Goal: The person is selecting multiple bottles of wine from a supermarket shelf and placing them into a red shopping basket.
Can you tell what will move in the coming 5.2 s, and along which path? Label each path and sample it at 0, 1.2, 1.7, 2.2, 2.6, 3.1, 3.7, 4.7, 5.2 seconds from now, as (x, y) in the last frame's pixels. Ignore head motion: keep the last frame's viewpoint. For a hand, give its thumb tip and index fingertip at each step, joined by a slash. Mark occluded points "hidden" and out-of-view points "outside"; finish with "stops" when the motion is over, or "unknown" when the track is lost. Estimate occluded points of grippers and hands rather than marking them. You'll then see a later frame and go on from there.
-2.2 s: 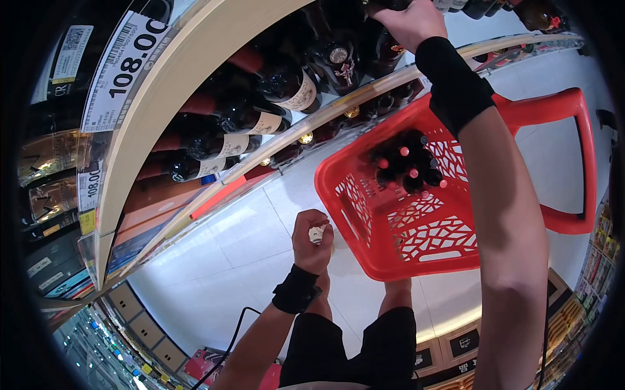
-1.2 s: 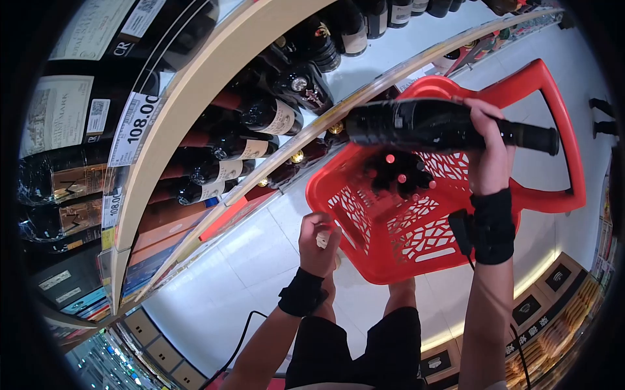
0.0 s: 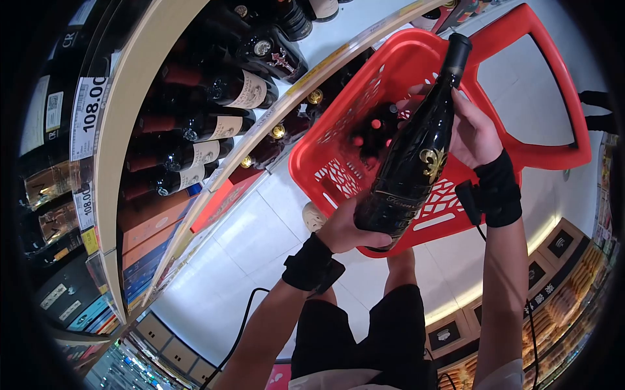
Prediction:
dark wine bottle with gold emblem: (415, 156) (414, 215) (397, 217) (388, 196) (383, 181) (383, 170) (385, 164) (383, 174) (383, 174)
left hand: (387, 243)/(387, 192) (359, 244)/(362, 197) (350, 215)/(368, 181) (335, 193)/(332, 176) (334, 197)/(330, 181) (336, 198)/(330, 184) (340, 198)/(333, 184) (340, 200)/(332, 187) (336, 192)/(332, 179)
right hand: (456, 86)/(414, 89) (479, 204)/(469, 196) (422, 250)/(429, 234) (399, 222)/(407, 218) (389, 203)/(391, 207) (383, 185)/(386, 190) (380, 176)/(387, 178) (407, 194)/(407, 193) (383, 181)/(379, 184)

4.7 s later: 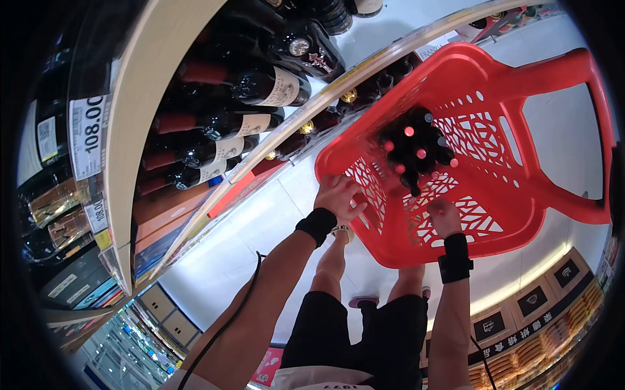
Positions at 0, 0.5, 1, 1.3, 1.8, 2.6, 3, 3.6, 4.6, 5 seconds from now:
black wine bottle with silver trident: (306, 48) (306, 48) (306, 48) (306, 48) (312, 56) (401, 51) (463, 162) (415, 382) hidden hidden
left hand: (363, 206)/(357, 192) (361, 198)/(359, 186) (355, 215)/(356, 202) (348, 220)/(345, 206) (345, 225)/(341, 210) (346, 186)/(327, 166) (413, 235)/(385, 158) (340, 386)/(355, 345) outside unknown
right hand: (430, 207)/(430, 206) (409, 195)/(405, 196) (345, 107)/(362, 65) (294, 74)/(309, 17) (294, 67)/(312, 8) (394, 46)/(424, 29) (496, 168)/(503, 117) unknown

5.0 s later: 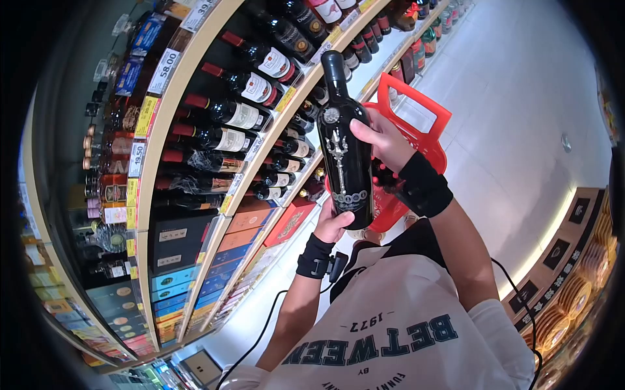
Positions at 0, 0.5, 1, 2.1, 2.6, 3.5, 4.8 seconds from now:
black wine bottle with silver trident: (346, 151) (344, 151) (329, 159) (359, 198) (375, 218) (374, 200) (364, 186)
left hand: (351, 216)/(353, 185) (358, 217)/(351, 185) (332, 227)/(348, 191) (345, 235)/(339, 200) (364, 238)/(363, 212) (353, 201)/(355, 192) (355, 192)/(352, 193)
right hand: (351, 121)/(343, 116) (353, 118)/(338, 128) (345, 115)/(330, 120) (360, 175)/(357, 168) (370, 209)/(375, 199) (369, 203)/(370, 191) (359, 188)/(359, 180)

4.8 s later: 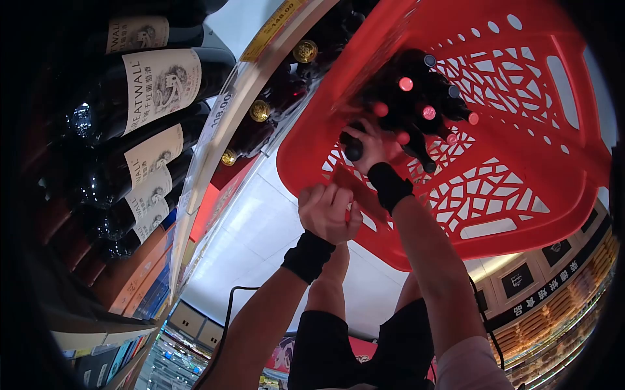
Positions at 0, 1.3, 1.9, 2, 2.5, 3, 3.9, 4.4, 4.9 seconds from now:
Greatwall wine bottle with red foil and cream label: (137, 93) (137, 93) (137, 93) (137, 93) (137, 93) (137, 93) (156, 106) (155, 92) (181, 54)
left hand: (356, 199)/(347, 200) (352, 202)/(346, 199) (345, 210)/(340, 204) (349, 212)/(344, 206) (352, 216)/(346, 208) (356, 213)/(351, 197) (268, 243)/(244, 236) (278, 246)/(257, 240) (287, 229)/(250, 204)
right hand: (345, 147)/(345, 130) (361, 156)/(363, 137) (379, 179)/(376, 174) (384, 182)/(382, 178) (398, 179)/(395, 181) (400, 178)/(392, 175) (134, 156)/(110, 71) (143, 146)/(123, 77) (114, 184)/(118, 44)

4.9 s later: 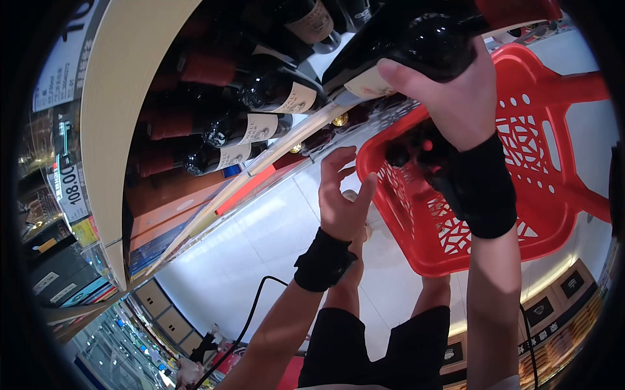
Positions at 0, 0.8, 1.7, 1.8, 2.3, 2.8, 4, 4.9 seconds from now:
Greatwall wine bottle with red foil and cream label: (415, 51) (559, 236) hidden hidden hidden hidden hidden hidden
left hand: (371, 177)/(353, 151) (467, 349)/(473, 217) unknown
right hand: (387, 66)/(413, 32) (593, 294)/(613, 204) unknown

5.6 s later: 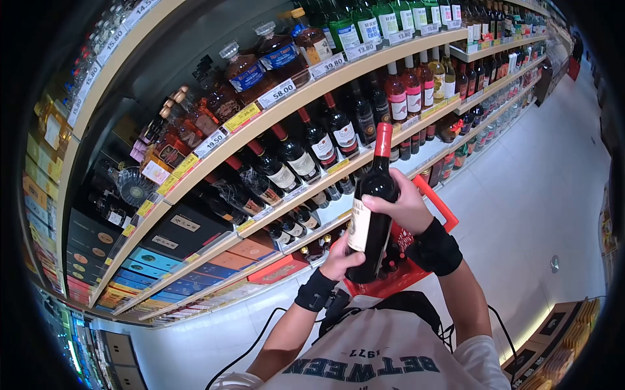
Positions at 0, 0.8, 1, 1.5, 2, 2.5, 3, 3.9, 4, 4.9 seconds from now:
Greatwall wine bottle with red foil and cream label: (372, 213) (353, 204) (362, 208) (361, 220) (361, 259) (365, 273) (372, 265) (366, 265) (365, 263) (364, 260)
left hand: (363, 254)/(373, 227) (326, 243)/(372, 227) (361, 257)/(361, 215) (354, 254)/(338, 222) (349, 276)/(350, 250) (354, 283)/(356, 261) (345, 272)/(349, 268) (348, 259)/(349, 255) stops
right hand: (364, 200)/(371, 176) (366, 163)/(358, 169) (372, 168)/(361, 177) (365, 197)/(366, 195) (371, 247)/(374, 242) (371, 269)/(377, 264) (371, 271)/(379, 259) (363, 270)/(363, 260) (362, 268)/(362, 258) (360, 264)/(362, 255)

